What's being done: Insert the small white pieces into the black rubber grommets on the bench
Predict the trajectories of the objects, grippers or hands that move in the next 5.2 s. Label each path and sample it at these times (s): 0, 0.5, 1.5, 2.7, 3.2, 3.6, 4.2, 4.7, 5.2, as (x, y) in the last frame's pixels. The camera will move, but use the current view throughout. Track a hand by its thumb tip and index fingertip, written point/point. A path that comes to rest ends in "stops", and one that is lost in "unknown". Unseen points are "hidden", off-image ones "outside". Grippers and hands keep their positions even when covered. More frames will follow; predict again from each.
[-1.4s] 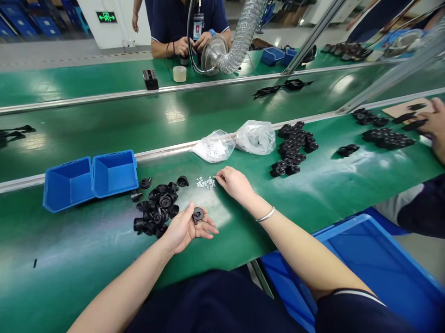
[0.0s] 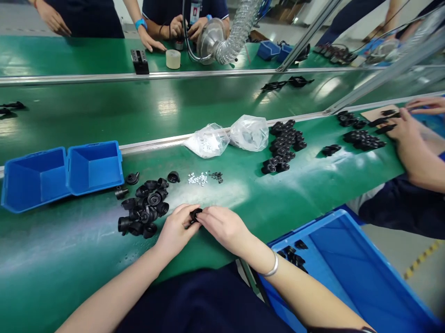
black rubber grommet: (195, 216) (197, 215) (200, 216) (203, 216) (202, 220) (290, 172) (323, 152) stops
black rubber grommet: (173, 177) (173, 177) (173, 177) (173, 177) (173, 177) (173, 177) (177, 169) (195, 211) (193, 213)
left hand: (200, 222)/(203, 208) (205, 221)/(204, 208) (200, 224)/(203, 209) (201, 220)/(204, 212) (210, 224)/(208, 205) (182, 182)/(177, 166) (187, 176)/(184, 165) (194, 210)/(204, 204) (191, 209)/(201, 204)
right hand: (206, 216)/(200, 215) (225, 182)/(223, 183) (204, 217)/(199, 216) (209, 226)/(203, 206) (215, 225)/(211, 211) (305, 185)/(309, 178) (276, 189)/(274, 182) (208, 171)/(207, 174) (210, 173)/(211, 176)

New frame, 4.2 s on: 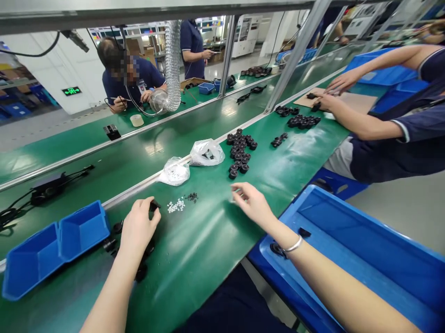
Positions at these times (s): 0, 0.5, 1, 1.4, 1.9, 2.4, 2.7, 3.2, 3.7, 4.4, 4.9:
black rubber grommet: (153, 206) (175, 239) (173, 241) (175, 241) (179, 242) stops
left hand: (158, 210)/(156, 201) (168, 237)/(179, 229) (165, 238)/(175, 230) (178, 245)/(180, 233) (179, 252)/(181, 231) (178, 252)/(181, 230) (179, 252)/(182, 231) (180, 251)/(182, 231) (183, 247)/(183, 232) (182, 250)/(183, 232) (181, 251)/(182, 233)
right hand: (235, 194)/(233, 188) (181, 198)/(182, 200) (185, 198)/(187, 201) (182, 201)/(185, 205) (180, 243)/(177, 243) (181, 245)/(175, 244) (180, 245)/(177, 244) (182, 241)/(177, 240) (194, 205)/(194, 206) (180, 241)/(177, 243) (180, 241)/(176, 242)

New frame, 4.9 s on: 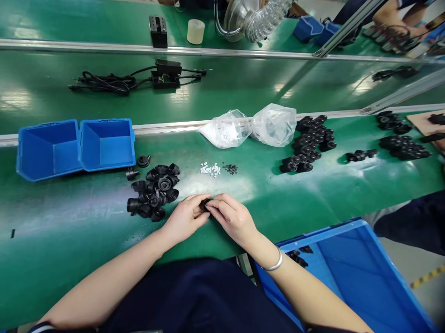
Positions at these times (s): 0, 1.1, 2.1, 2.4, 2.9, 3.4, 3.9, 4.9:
black rubber grommet: (205, 204) (208, 205) (259, 183) (326, 167) (380, 163) stops
black rubber grommet: (143, 160) (143, 160) (145, 158) (146, 157) (148, 156) (218, 218) (210, 224) (204, 211)
left hand: (204, 214)/(212, 198) (206, 215)/(212, 198) (178, 182)/(179, 168) (143, 157)/(144, 151) (149, 156)/(149, 154) (221, 222)/(219, 207) (215, 218)/(202, 220) (208, 210)/(208, 204)
right hand: (212, 207)/(206, 205) (216, 217)/(207, 203) (271, 190)/(273, 185) (337, 185)/(352, 180) (257, 185)/(255, 183) (224, 172)/(221, 175) stops

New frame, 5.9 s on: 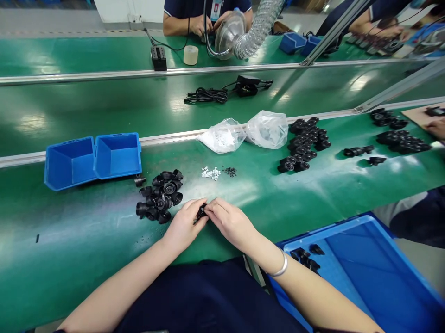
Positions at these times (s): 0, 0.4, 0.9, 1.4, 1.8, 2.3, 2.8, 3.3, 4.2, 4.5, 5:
black rubber grommet: (202, 212) (202, 211) (202, 209) (201, 209) (200, 208) (202, 208) (203, 208) (205, 209) (206, 210) (209, 218) (279, 186)
left hand: (204, 216)/(209, 201) (203, 216)/(208, 198) (203, 215)/(208, 197) (201, 215)/(207, 196) (207, 214)/(206, 198) (208, 215)/(207, 199) (206, 216)/(206, 199) (205, 216)/(206, 199) (206, 213)/(210, 201) (206, 216)/(212, 204) (154, 192)/(153, 180)
right hand: (209, 211)/(204, 211) (208, 209)/(204, 211) (209, 209)/(205, 211) (207, 210)/(204, 213) (232, 185)/(230, 188) (238, 180)/(237, 183) (208, 208)/(205, 209) (208, 209)/(205, 209) (220, 215)/(212, 201) (212, 224)/(204, 209) (284, 189)/(289, 186)

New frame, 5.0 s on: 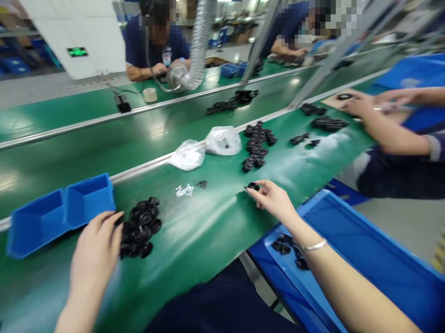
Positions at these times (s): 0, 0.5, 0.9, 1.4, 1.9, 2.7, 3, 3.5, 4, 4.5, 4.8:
black rubber grommet: (253, 187) (297, 143) stops
black rubber grommet: (117, 219) (116, 219) (107, 230) (170, 232) (168, 233) (168, 237) (171, 235) (171, 235) (175, 234) stops
small white piece: hidden hidden hidden hidden hidden (190, 197) (179, 229) hidden hidden hidden hidden
left hand: (128, 227)/(128, 215) (117, 226)/(116, 215) (108, 231)/(105, 229) (167, 225)/(176, 217) (165, 221)/(184, 223) (180, 234)/(180, 223) (183, 239)/(181, 222) (179, 243)/(182, 221) (185, 241)/(184, 223) stops
right hand: (249, 190)/(254, 186) (282, 172)/(288, 163) (199, 199)/(199, 202) (194, 195)/(193, 198) (192, 195)/(192, 197) (193, 197)/(193, 201) (186, 229)/(182, 231) (181, 240)/(177, 239) (201, 205)/(200, 207) (207, 190)/(207, 193) (207, 195)/(208, 197)

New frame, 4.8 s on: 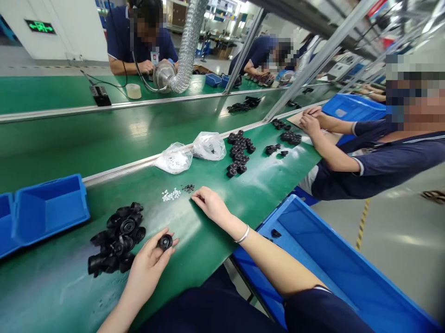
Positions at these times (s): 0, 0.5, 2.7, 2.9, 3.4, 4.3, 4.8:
black rubber grommet: (165, 242) (159, 243) (277, 154) (279, 147) stops
black rubber grommet: hidden hidden (142, 231) (147, 234) (175, 239) stops
left hand: (172, 247)/(169, 230) (171, 251)/(169, 231) (140, 236)/(138, 222) (150, 237)/(144, 225) (186, 241)/(179, 232) (182, 247)/(179, 234) (183, 248)/(178, 232)
right hand: (193, 199)/(194, 200) (167, 241)/(165, 243) (255, 179)/(261, 170) (215, 193)/(214, 192) (179, 194)/(180, 195) (186, 200)/(188, 201) (183, 202)/(186, 201)

